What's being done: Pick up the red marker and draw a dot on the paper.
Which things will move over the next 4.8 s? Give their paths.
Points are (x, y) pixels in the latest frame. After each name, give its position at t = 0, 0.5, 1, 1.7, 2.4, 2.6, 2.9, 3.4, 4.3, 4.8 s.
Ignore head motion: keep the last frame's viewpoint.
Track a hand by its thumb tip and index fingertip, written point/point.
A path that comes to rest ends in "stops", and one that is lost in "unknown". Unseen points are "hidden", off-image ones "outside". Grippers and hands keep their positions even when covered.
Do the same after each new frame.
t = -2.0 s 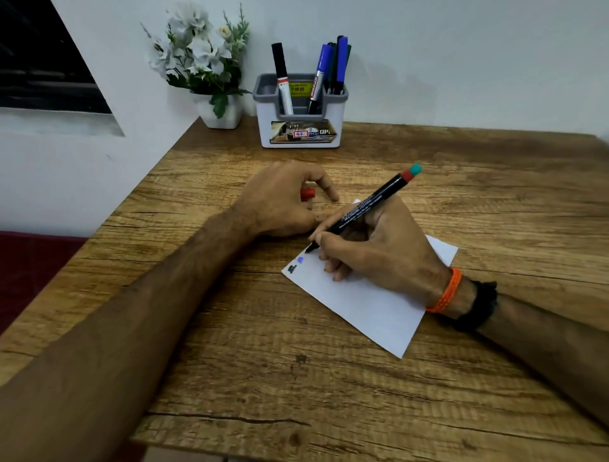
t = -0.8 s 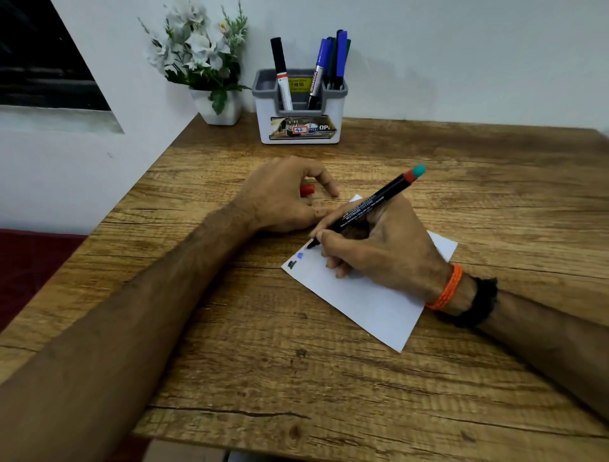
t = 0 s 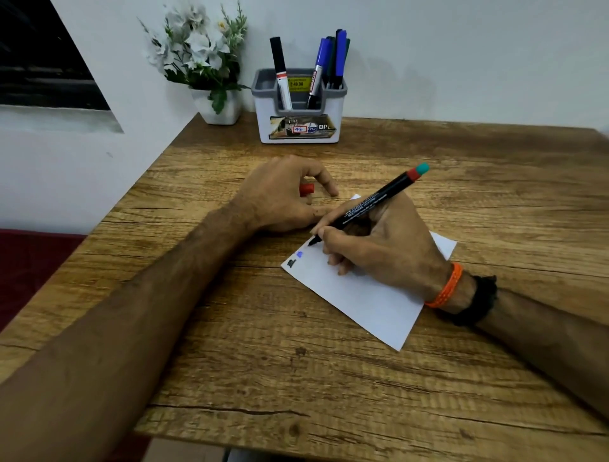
red marker with black barrel: (369, 204) (367, 203) (371, 199) (411, 164) (389, 170) (372, 169) (362, 166) (353, 170) (350, 164) (315, 102)
red marker cap: (306, 189) (307, 189) (306, 189) (303, 166) (322, 173) (312, 168) (308, 162) (318, 156) (348, 103) (320, 45)
left hand: (340, 210)/(338, 191) (337, 209)/(338, 191) (332, 209)/(337, 192) (318, 169)/(337, 162) (334, 183)/(338, 171) (338, 172)/(343, 165) (336, 167)/(335, 162) (332, 143)/(332, 164) (369, 126)/(324, 83) (293, 167)/(264, 150)
right hand: (322, 230)/(319, 232) (323, 229)/(319, 231) (322, 221)/(320, 223) (381, 160)/(353, 169) (384, 153)/(361, 163) (382, 151)/(368, 164) (378, 157)/(366, 160) (363, 169)/(367, 176) (344, 182)/(359, 55) (303, 115)/outside

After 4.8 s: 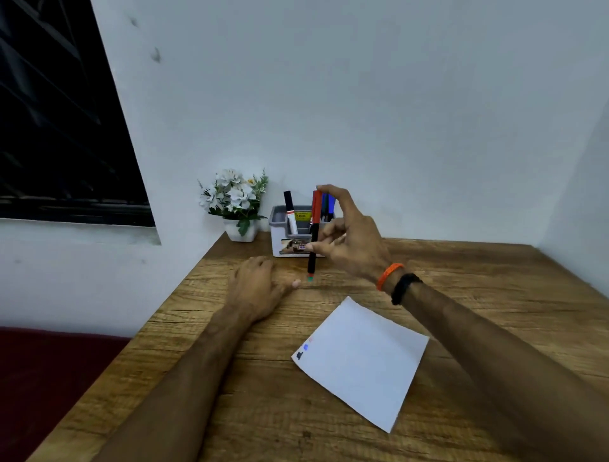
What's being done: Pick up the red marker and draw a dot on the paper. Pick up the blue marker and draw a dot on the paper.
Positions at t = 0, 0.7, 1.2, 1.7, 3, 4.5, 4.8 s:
red marker with black barrel: (314, 235) (284, 185) (282, 216) stops
red marker cap: (317, 206) (285, 162) (285, 204) stops
blue marker with black barrel: (330, 213) hidden hidden (330, 213) (332, 275) (355, 278) (371, 275)
blue marker cap: (331, 203) hidden hidden (330, 199) (303, 268) (317, 289) (302, 292)
left hand: (298, 278)/(276, 264) (295, 277)/(275, 265) (297, 276)/(275, 264) (316, 274)/(300, 262) (317, 263)/(315, 262) (350, 286)/(352, 286) (338, 300)/(327, 287)
right hand: (306, 246)/(319, 184) (276, 195)/(287, 152) (314, 203)/(311, 192) (332, 213)/(340, 210) (336, 284)/(337, 272) (341, 269)/(350, 280) (366, 267)/(345, 267)

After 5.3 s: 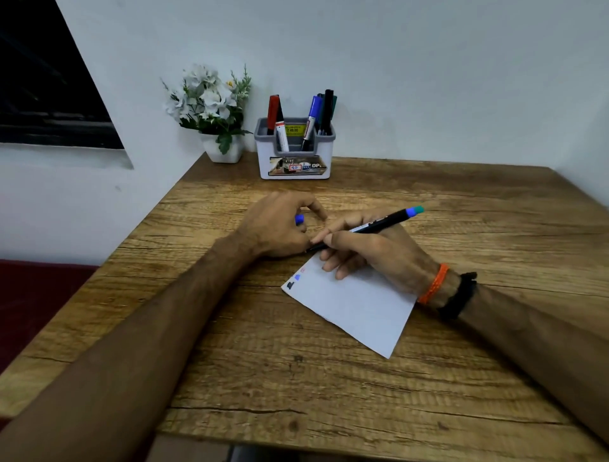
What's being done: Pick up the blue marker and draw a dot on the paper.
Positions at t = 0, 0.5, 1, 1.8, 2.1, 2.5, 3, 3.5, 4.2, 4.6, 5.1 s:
blue marker with black barrel: (366, 230) (365, 239) (365, 240) (367, 240) (367, 239) (368, 239) (383, 220) (390, 200) (356, 202) (344, 201) (345, 202)
blue marker cap: (299, 219) (298, 220) (298, 219) (299, 220) (298, 220) (299, 220) (298, 218) (305, 199) (310, 204) (301, 191) (312, 191)
left hand: (315, 234)/(325, 217) (334, 234)/(326, 218) (336, 235)/(327, 217) (332, 236)/(327, 215) (332, 235)/(327, 214) (332, 234)/(328, 213) (327, 228)/(324, 214) (315, 204)/(329, 197) (332, 208)/(333, 199) (322, 193)/(325, 193) (318, 173)/(321, 195)
right hand: (325, 238)/(316, 242) (323, 251)/(319, 253) (321, 253)/(318, 254) (323, 253)/(318, 256) (323, 253)/(319, 254) (323, 253)/(319, 254) (336, 226)/(332, 230) (347, 197)/(353, 201) (359, 191)/(354, 199) (355, 198)/(352, 200) (355, 199)/(361, 206)

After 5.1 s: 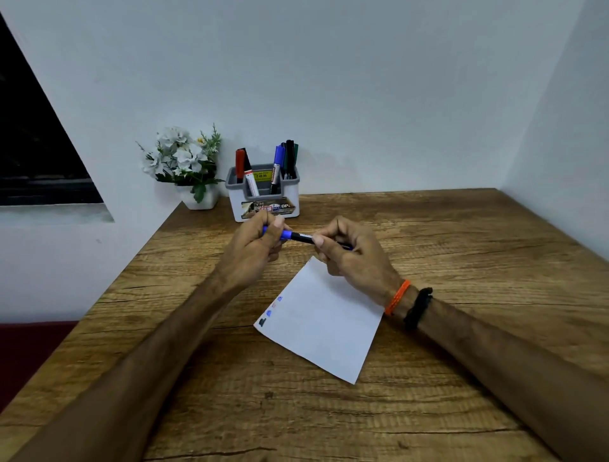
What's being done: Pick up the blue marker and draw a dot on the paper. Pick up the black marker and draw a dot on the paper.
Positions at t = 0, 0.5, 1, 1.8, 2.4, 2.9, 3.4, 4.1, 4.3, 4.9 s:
blue marker with black barrel: (309, 239) (298, 238) (300, 238) (240, 143) (230, 176) stops
blue marker cap: (279, 232) (271, 210) (289, 199) (237, 115) (226, 161) stops
black marker with teal end: (289, 170) (289, 170) (289, 170) (289, 170) (289, 170) (289, 170) (289, 168) (294, 145) (305, 208) (304, 223)
black marker cap: (289, 153) (289, 153) (289, 153) (289, 153) (289, 153) (289, 153) (290, 152) (292, 108) (276, 184) (268, 234)
left hand: (281, 217)/(285, 236) (283, 214)/(265, 192) (301, 221)/(275, 186) (261, 240)/(246, 231) (261, 239)/(245, 231) (278, 234)/(262, 224) (285, 237)/(272, 225) (282, 225)/(271, 216) (263, 191)/(275, 199) (277, 231)/(279, 227)
right hand: (315, 237)/(320, 244) (301, 249)/(302, 211) (293, 238)/(283, 170) (233, 150)/(234, 94) (228, 153)/(221, 138) (291, 167)/(286, 160) (289, 160)/(297, 153) (282, 132)/(291, 136) (279, 200)/(289, 201) (310, 222)/(310, 220)

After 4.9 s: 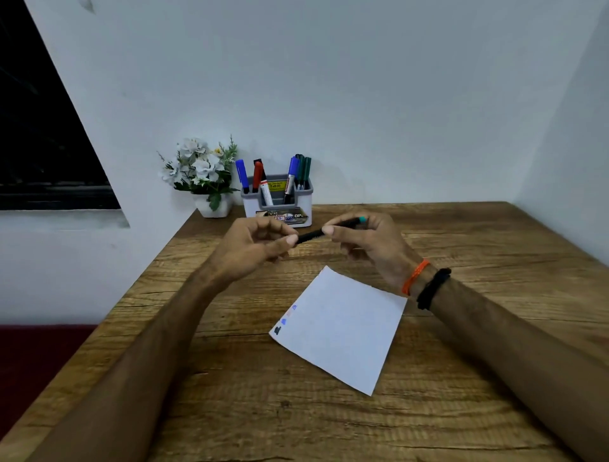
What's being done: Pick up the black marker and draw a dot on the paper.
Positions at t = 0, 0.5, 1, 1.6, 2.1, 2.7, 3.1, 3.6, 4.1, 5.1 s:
black marker with teal end: (319, 233) (328, 245) (327, 249) (342, 240) (351, 259) (347, 274) stops
black marker cap: (284, 243) (294, 256) (294, 260) (283, 259) (286, 263) stops
left hand: (292, 240)/(295, 236) (318, 253)/(322, 263) (321, 257)/(330, 265) (323, 258)/(316, 255) (308, 269)/(307, 261) (310, 276)/(308, 261) (314, 276)/(308, 261) stops
right hand: (326, 232)/(325, 230) (307, 238)/(315, 252) (309, 247)/(322, 256) (327, 233)/(332, 239) (322, 260)/(313, 269) (315, 290)/(308, 292) (312, 292)/(307, 294) (310, 293)/(305, 296) (313, 293)/(308, 296) (314, 292)/(311, 294)

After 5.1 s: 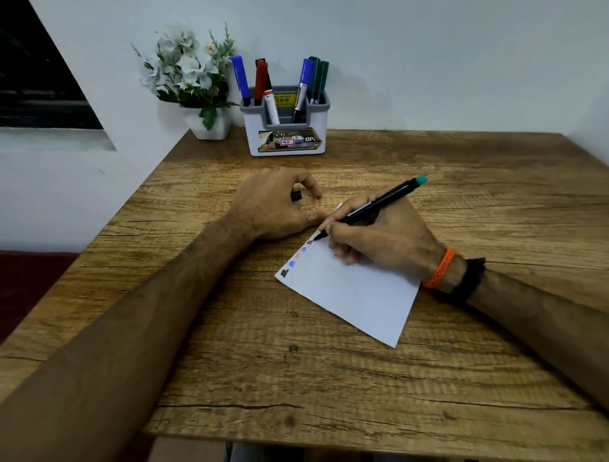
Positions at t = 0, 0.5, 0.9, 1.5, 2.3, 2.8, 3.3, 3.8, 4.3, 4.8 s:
black marker with teal end: (370, 208) (392, 184) (390, 174) (374, 172) (344, 179) (343, 180) (335, 163) (328, 150) (274, 68) (249, 49)
black marker cap: (296, 195) (287, 184) (292, 173) (299, 176) (298, 171) (305, 172) (305, 125) (320, 99) (274, 19) (249, 5)
left hand: (332, 209)/(321, 192) (322, 192)/(314, 186) (306, 177)/(327, 164) (315, 184)/(320, 172) (304, 155)/(313, 171) (309, 157)/(313, 173) (317, 152)/(297, 117) (310, 131)/(291, 117) (292, 179)/(269, 165) (293, 178)/(267, 166)
right hand: (329, 227)/(325, 230) (342, 194)/(336, 195) (345, 175)/(344, 177) (371, 162)/(347, 167) (351, 175)/(348, 180) (349, 175)/(352, 182) (340, 173)/(344, 123) (315, 143)/(316, 61) (267, 63)/outside (242, 45)/outside

